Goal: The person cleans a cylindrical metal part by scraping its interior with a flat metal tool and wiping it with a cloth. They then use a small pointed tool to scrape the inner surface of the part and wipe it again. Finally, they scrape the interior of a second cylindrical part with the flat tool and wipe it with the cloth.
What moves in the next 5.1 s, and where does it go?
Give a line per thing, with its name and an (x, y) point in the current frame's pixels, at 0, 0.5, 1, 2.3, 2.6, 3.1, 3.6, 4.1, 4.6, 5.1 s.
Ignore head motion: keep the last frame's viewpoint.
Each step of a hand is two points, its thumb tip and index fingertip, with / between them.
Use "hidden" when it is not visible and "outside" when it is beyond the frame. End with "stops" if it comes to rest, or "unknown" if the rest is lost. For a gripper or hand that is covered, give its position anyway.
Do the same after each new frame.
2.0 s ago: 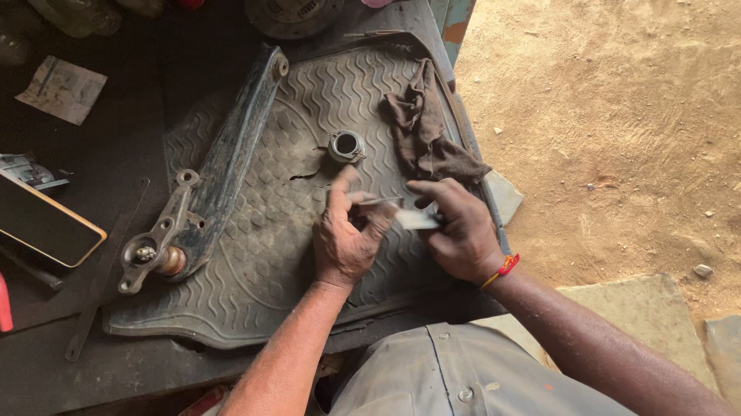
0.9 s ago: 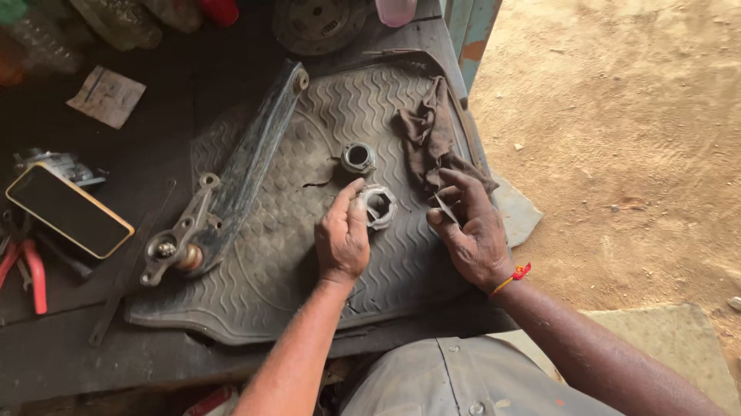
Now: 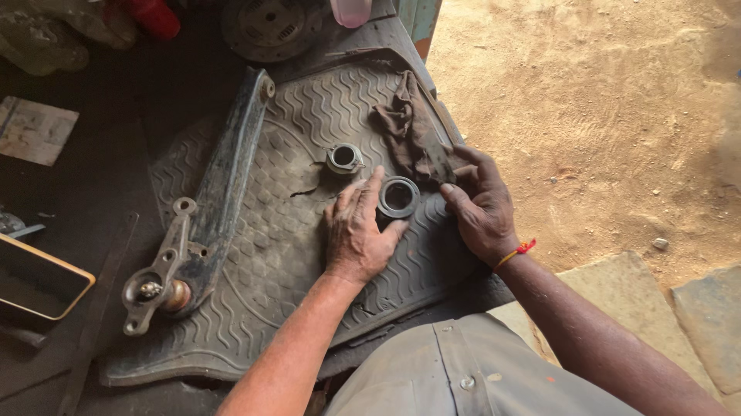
round metal bearing ring: (398, 198) (376, 207) stops
flat metal blade with a hole: (440, 163) (445, 189) (440, 195) (436, 207) (444, 194) (425, 193) (420, 196) (414, 194) (446, 185) (427, 195)
left hand: (406, 228)/(377, 168) (390, 229)/(363, 184) (391, 226)/(362, 186) (392, 219)/(366, 189) (396, 220)/(366, 185) (394, 226)/(349, 160) (394, 226)/(347, 160) (390, 224)/(343, 161) (393, 224)/(345, 161) (392, 223)/(366, 180)
right hand: (446, 189)/(455, 150) (470, 205)/(445, 176) (444, 190)/(451, 182) (409, 203)/(406, 192) (409, 197)/(404, 189) (393, 195)/(389, 183) (388, 197)/(383, 187) (387, 194)/(386, 190) (414, 182)/(417, 192) (401, 194)/(403, 195)

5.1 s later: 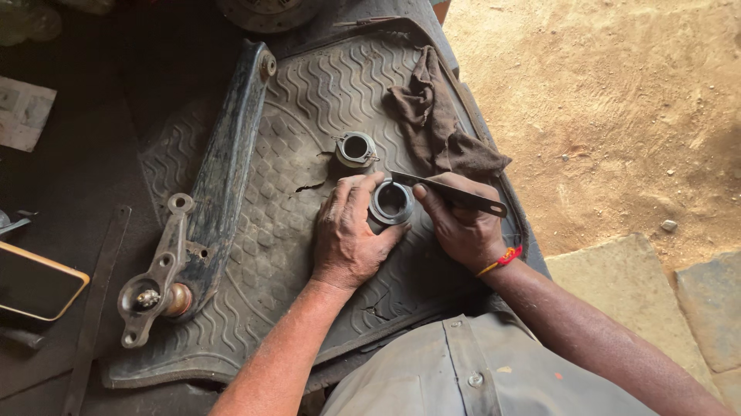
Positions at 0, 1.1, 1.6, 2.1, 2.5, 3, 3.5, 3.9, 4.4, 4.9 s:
flat metal blade with a hole: (448, 193) (469, 191) (468, 192) (456, 204) (529, 187) (469, 210) (482, 206) (501, 161) (473, 155) (461, 160)
left hand: (407, 222)/(381, 174) (417, 226)/(389, 179) (427, 226)/(390, 178) (420, 223)/(382, 174) (408, 228)/(381, 170) (393, 225)/(373, 161) (399, 238)/(378, 173) (406, 229)/(388, 166) (400, 223)/(385, 172) (399, 220)/(386, 175)
right hand: (418, 190)/(421, 191) (439, 192)/(445, 199) (438, 197)/(444, 205) (426, 208)/(439, 215) (482, 198)/(483, 199) (472, 229)/(485, 212) (484, 203)/(474, 190) (462, 180)/(461, 176) (438, 179)/(436, 172) (427, 183)/(429, 181)

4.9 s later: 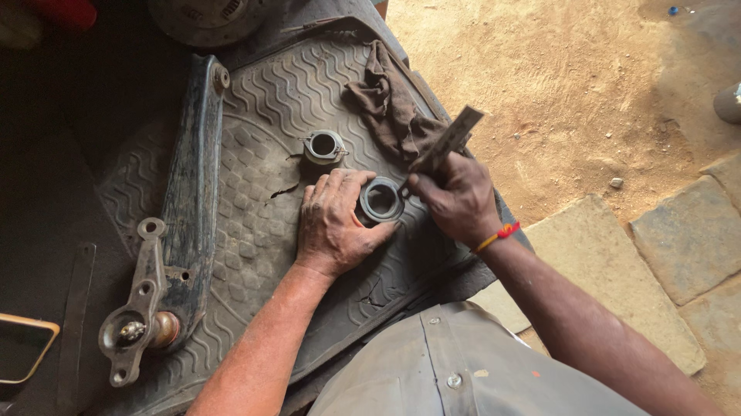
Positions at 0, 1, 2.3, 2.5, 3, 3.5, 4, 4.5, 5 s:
flat metal blade with a hole: (441, 151) (442, 151) (438, 166) (438, 159) (453, 159) (440, 142) (400, 149) (392, 142) (461, 161)
left hand: (392, 220)/(372, 177) (394, 224)/(374, 180) (398, 226)/(369, 182) (400, 226)/(368, 180) (392, 227)/(369, 181) (393, 231)/(374, 181) (398, 232)/(373, 185) stops
right hand: (412, 179)/(414, 177) (412, 173)/(415, 172) (415, 192)/(418, 195) (413, 188)/(418, 185) (420, 183)/(422, 175) (409, 164)/(415, 164) (378, 182)/(385, 181) (370, 181)/(373, 176) (434, 189)/(433, 186)

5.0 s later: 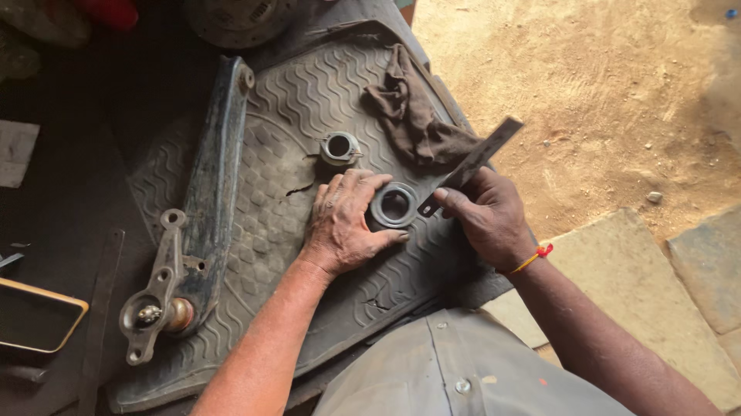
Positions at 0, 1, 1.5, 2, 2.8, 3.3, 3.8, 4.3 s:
round metal bearing ring: (394, 206) (416, 216) (356, 260) (340, 265) (328, 210) (403, 225) (423, 189) (416, 188)
flat metal blade with a hole: (470, 166) (344, 115) stops
dirty brown cloth: (413, 113) (480, 146) (426, 250) (370, 211) (401, 199) (538, 19) (498, 136) (452, 141)
left hand: (401, 239)/(385, 177) (439, 238)/(397, 199) (395, 263)/(326, 251) (376, 269)/(318, 253) (360, 220)/(304, 197) (426, 245)/(381, 204) (444, 212)/(406, 170) (434, 202)/(405, 169)
right hand: (440, 193)/(441, 190) (502, 124)/(493, 125) (437, 315)/(411, 292) (411, 258)/(391, 248) (423, 264)/(408, 256) (522, 23)/(518, 27) (468, 169)/(458, 135) (441, 188)/(423, 173)

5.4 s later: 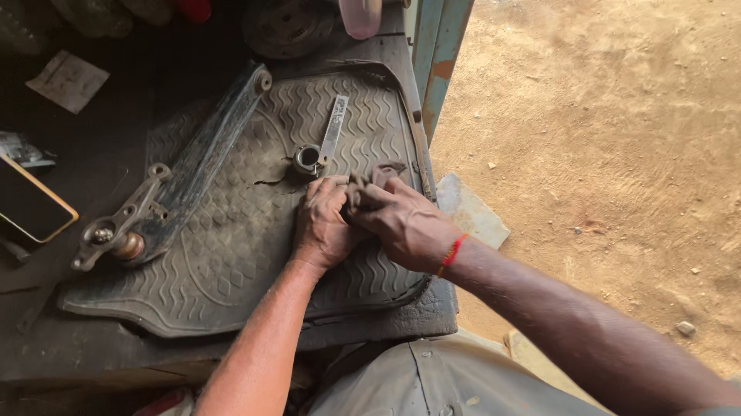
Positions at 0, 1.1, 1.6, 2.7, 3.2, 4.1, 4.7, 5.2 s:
round metal bearing ring: (360, 203) (370, 195) (361, 183) (343, 194) (344, 191) (344, 200) hidden hidden
dirty brown cloth: (373, 188) (402, 206) (453, 190) (358, 169) (348, 173) (352, 176) (357, 190) (357, 177)
left hand: (375, 220)/(360, 194) (374, 220)/(360, 174) (366, 208)/(361, 188) (345, 206)/(342, 187) (349, 209)/(346, 190) (352, 215)/(346, 195) (352, 227)/(353, 203) (348, 224)/(347, 206)
right hand: (383, 231)/(346, 214) (393, 251)/(386, 240) (487, 196)/(474, 182) (365, 181)/(370, 177) (359, 164)/(364, 163) (364, 179)/(366, 177) (361, 179)/(354, 172) (363, 187)/(369, 192)

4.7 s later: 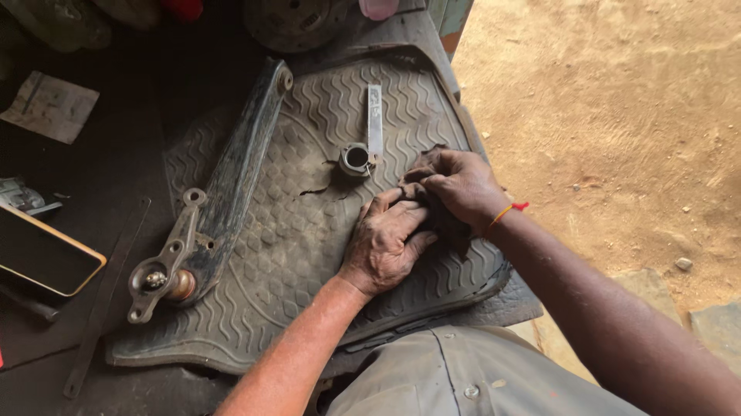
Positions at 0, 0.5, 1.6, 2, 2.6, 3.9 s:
round metal bearing ring: hidden hidden (415, 207) (403, 212) (404, 190) (437, 213)
dirty brown cloth: (435, 196) (421, 186) (444, 199) (442, 198) (327, 266) (327, 266)
small thin pointed tool: (380, 46) (380, 46) (380, 46) (380, 46) hidden (505, 190)
left hand: (433, 237)/(428, 210) (427, 233)/(421, 213) (397, 210)/(400, 216) (377, 210)/(385, 215) (398, 217)/(393, 203) (448, 240)/(426, 179)
right hand: (423, 180)/(412, 173) (426, 188)/(433, 193) (476, 179)/(463, 166) (470, 188)/(460, 178) (418, 200)/(412, 188) (488, 195)/(493, 190)

